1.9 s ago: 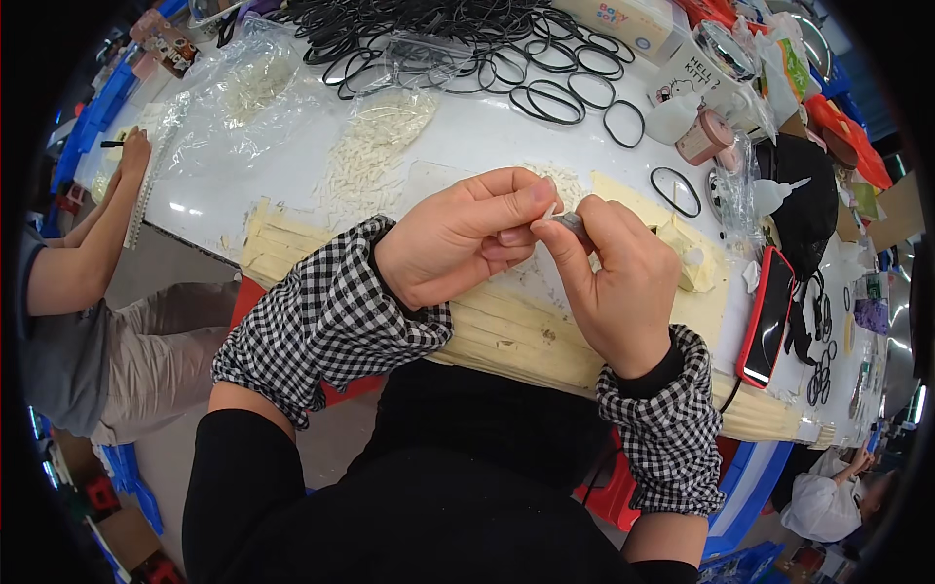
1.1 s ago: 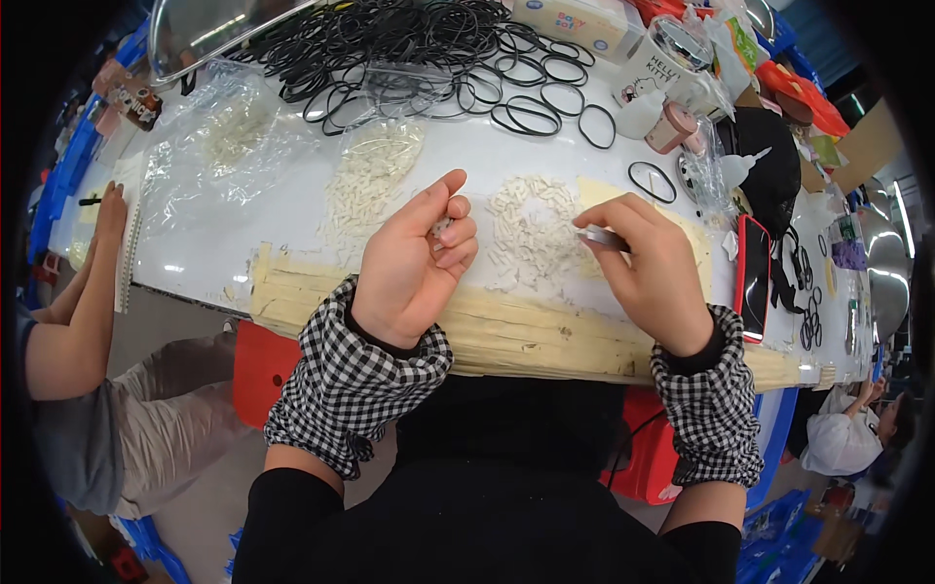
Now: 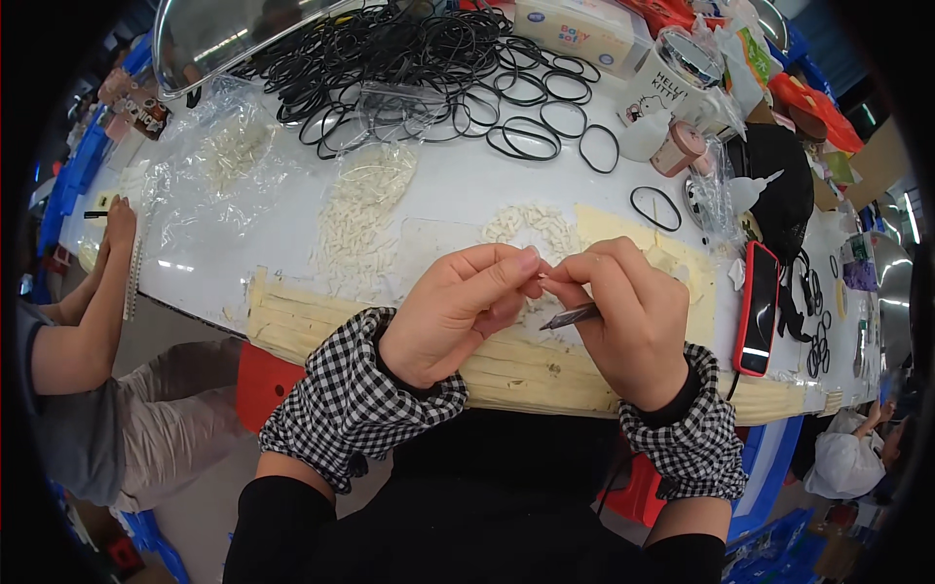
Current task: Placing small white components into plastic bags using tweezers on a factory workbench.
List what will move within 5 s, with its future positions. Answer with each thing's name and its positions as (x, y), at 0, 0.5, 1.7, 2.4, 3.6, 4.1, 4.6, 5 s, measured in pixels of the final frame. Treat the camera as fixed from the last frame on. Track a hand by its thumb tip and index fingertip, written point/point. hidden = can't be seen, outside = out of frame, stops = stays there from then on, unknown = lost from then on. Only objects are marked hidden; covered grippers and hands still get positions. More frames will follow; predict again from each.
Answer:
small gray metal blade tool: (571, 315) (590, 328) (567, 272) (556, 283) (564, 293) (583, 317) (562, 277) (558, 279)
left hand: (525, 258)/(543, 275) (524, 265)/(544, 277) (517, 255)/(533, 278) (519, 268)/(533, 277) (502, 241)/(521, 253) (523, 267)/(543, 282) (516, 260)/(530, 274) (515, 258)/(530, 278)
right hand: (564, 282)/(570, 271) (550, 290)/(564, 278) (533, 295)/(566, 271) (529, 297)/(577, 296) (557, 303)/(561, 288) (552, 294)/(555, 280) (532, 296)/(571, 284) (529, 298)/(568, 285)

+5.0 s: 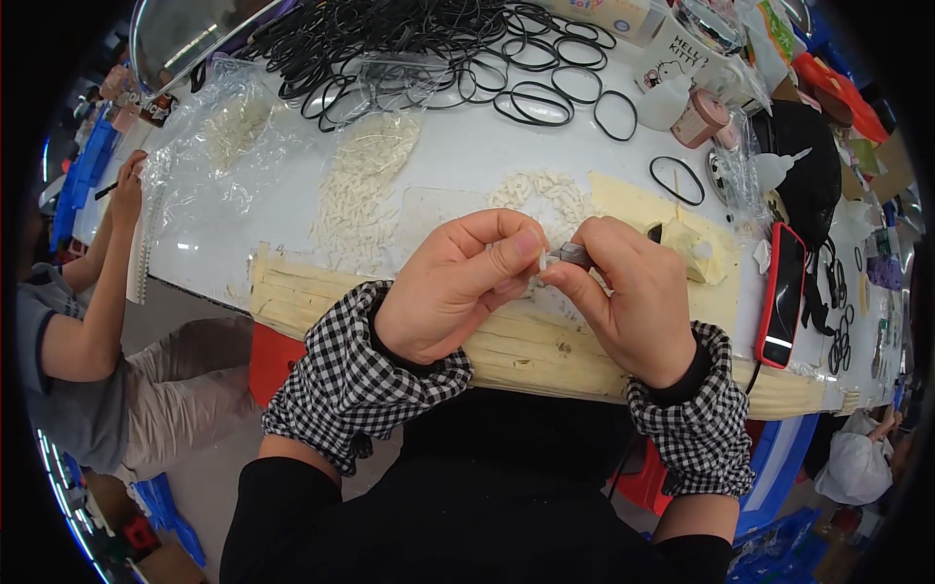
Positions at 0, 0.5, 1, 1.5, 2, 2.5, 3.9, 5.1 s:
small gray metal blade tool: (573, 254) (572, 256) (571, 256) (581, 251) (535, 284) (579, 262) (565, 256) (582, 251)
small white component: (544, 260) (542, 262) (542, 263) (498, 213) hidden hidden hidden hidden
left hand: (524, 230)/(541, 252) (525, 234)/(542, 249) (525, 236)/(541, 250) (483, 199)/(500, 213) (477, 194)/(501, 197) (529, 221)/(540, 247) (523, 227)/(532, 251) (523, 219)/(540, 238)
right hand: (541, 274)/(584, 261) (540, 274)/(583, 268) (539, 275)/(582, 268) (549, 271)/(584, 261) (547, 291)/(545, 271) (562, 262)/(568, 240) (531, 276)/(578, 272) (547, 253)/(565, 237)

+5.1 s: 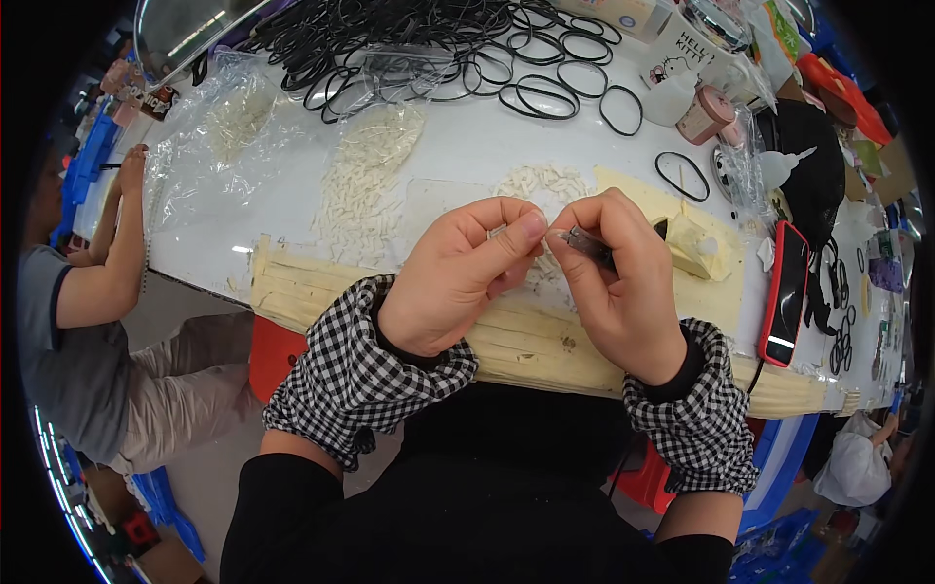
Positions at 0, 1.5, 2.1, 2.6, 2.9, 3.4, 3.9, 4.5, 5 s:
small gray metal blade tool: (587, 247) (571, 249) (583, 235) (548, 263) (590, 259) (599, 267) (583, 236) (576, 244) (574, 245)
handful of small white components: hidden hidden (475, 226) (464, 221) (491, 264) hidden hidden hidden hidden
small white component: (548, 231) (542, 250) (480, 203) hidden hidden hidden hidden hidden hidden
left hand: (528, 214)/(545, 233) (528, 222)/(546, 249) (474, 183)/(493, 197) (458, 183)/(481, 184) (520, 206)/(541, 221) (530, 216)/(543, 234) (528, 220)/(544, 237) (529, 225)/(542, 246) (529, 222)/(541, 247)
right hand: (552, 248)/(570, 233) (536, 267)/(583, 262) (557, 259)/(586, 246) (553, 277)/(565, 256) (578, 251)/(585, 232) (577, 254)/(578, 238) (545, 261)/(591, 249) (542, 265)/(591, 260) (539, 268)/(592, 262)

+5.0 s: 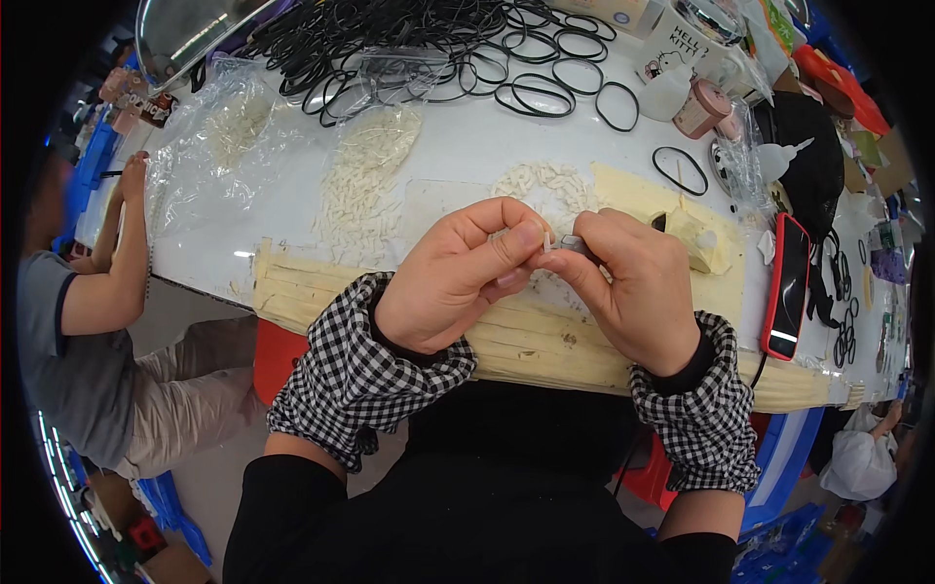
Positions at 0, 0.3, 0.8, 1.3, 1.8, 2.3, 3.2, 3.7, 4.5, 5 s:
small gray metal blade tool: (573, 242) (563, 244) (532, 265) (595, 253) (578, 239) (568, 232) (530, 260) (567, 222) (573, 238) (565, 228)
handful of small white components: hidden (463, 220) (455, 219) (471, 242) (487, 267) (475, 248) (455, 218) hidden hidden hidden
small white component: (548, 242) (473, 195) hidden hidden hidden hidden hidden hidden hidden hidden
left hand: (526, 220)/(538, 244) (459, 182)/(479, 200) (453, 177)/(471, 189) (530, 217)/(549, 241) (522, 213)/(536, 226) (521, 214)/(536, 233) (435, 185)/(457, 187) (499, 187)/(515, 205) (511, 204)/(535, 222) (511, 207)/(539, 224)
right hand: (538, 265)/(591, 259) (547, 263)/(569, 249) (553, 267)/(552, 249) (567, 242)/(572, 223) (542, 245)/(569, 222) (537, 250)/(584, 245) (537, 272)/(546, 254) (562, 232)/(568, 213) (539, 247)/(562, 231) (533, 249)/(576, 244)

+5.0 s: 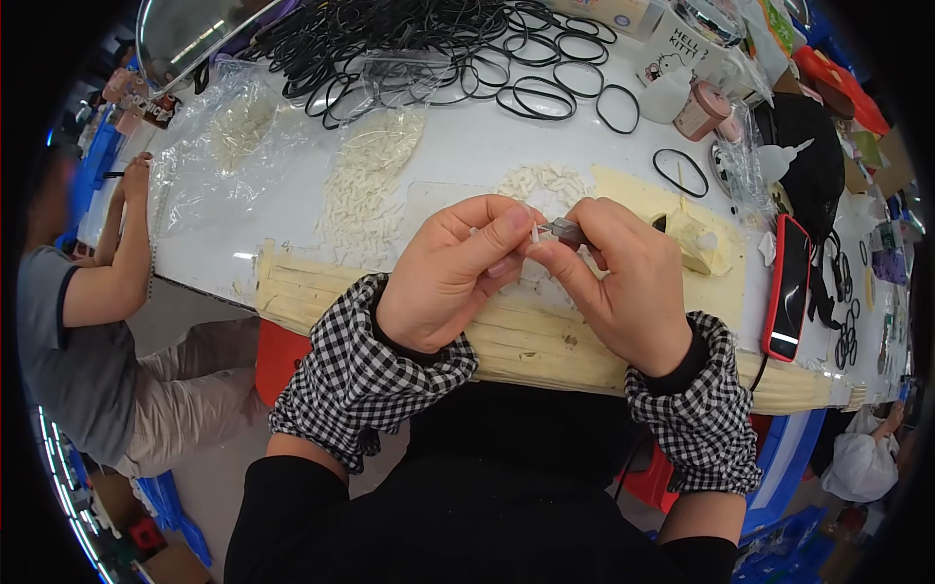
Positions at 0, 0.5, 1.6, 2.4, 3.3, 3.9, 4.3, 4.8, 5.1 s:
small gray metal blade tool: (565, 231) (564, 233) (568, 226) (574, 231) (550, 227) (550, 235) (548, 235) (552, 243) (543, 241)
small white component: (535, 234) (534, 236) (480, 192) hidden hidden hidden hidden hidden hidden
small white component: hidden hidden hidden (542, 221) (520, 227) (521, 228) (520, 229) hidden hidden
left hand: (512, 210)/(539, 226) (514, 207)/(535, 230) (462, 179)/(484, 191) (519, 213)/(552, 231) (505, 195)/(523, 224) (508, 198)/(523, 224) (505, 197)/(522, 224) (448, 176)/(469, 181) (459, 177)/(481, 185)
right hand: (534, 251)/(577, 246) (532, 253)/(579, 253) (537, 248)/(570, 246) (555, 234)/(561, 215) (519, 248)/(571, 241) (521, 251)/(571, 251) (524, 248)/(572, 247) (554, 257)/(559, 237) (554, 248)/(555, 231)

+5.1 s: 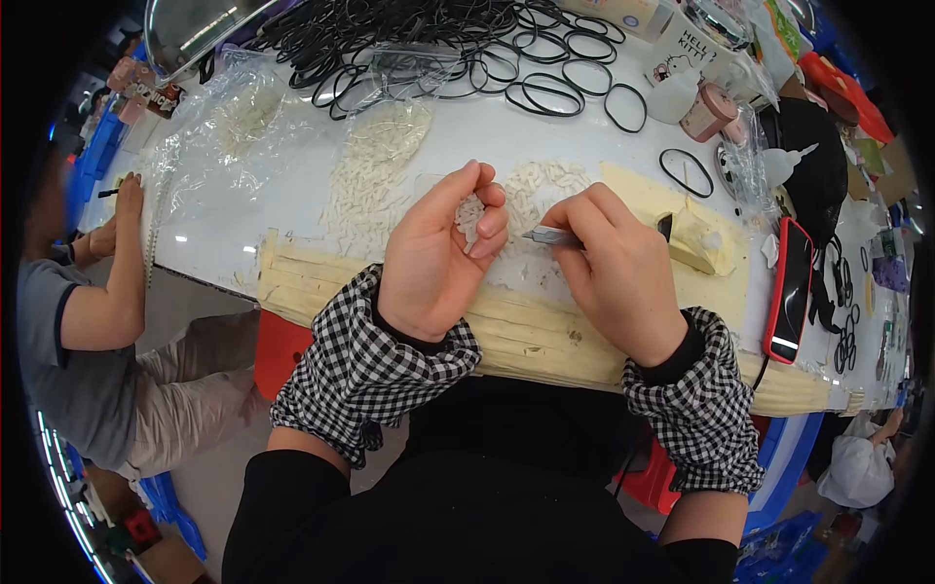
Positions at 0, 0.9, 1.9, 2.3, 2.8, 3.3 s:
small gray metal blade tool: (551, 237) (591, 237) (577, 225) (568, 226) (574, 220) (608, 233)
left hand: (468, 171)/(491, 179) (522, 200)/(544, 214) (525, 205)/(546, 216) (461, 176)/(482, 185) (523, 195)/(535, 203) (542, 218)/(565, 233)
right hand: (562, 244)/(563, 227) (559, 230)/(573, 216) (545, 238)/(596, 245) (561, 241)/(581, 230) (565, 229)/(576, 212) (571, 225)/(579, 212)

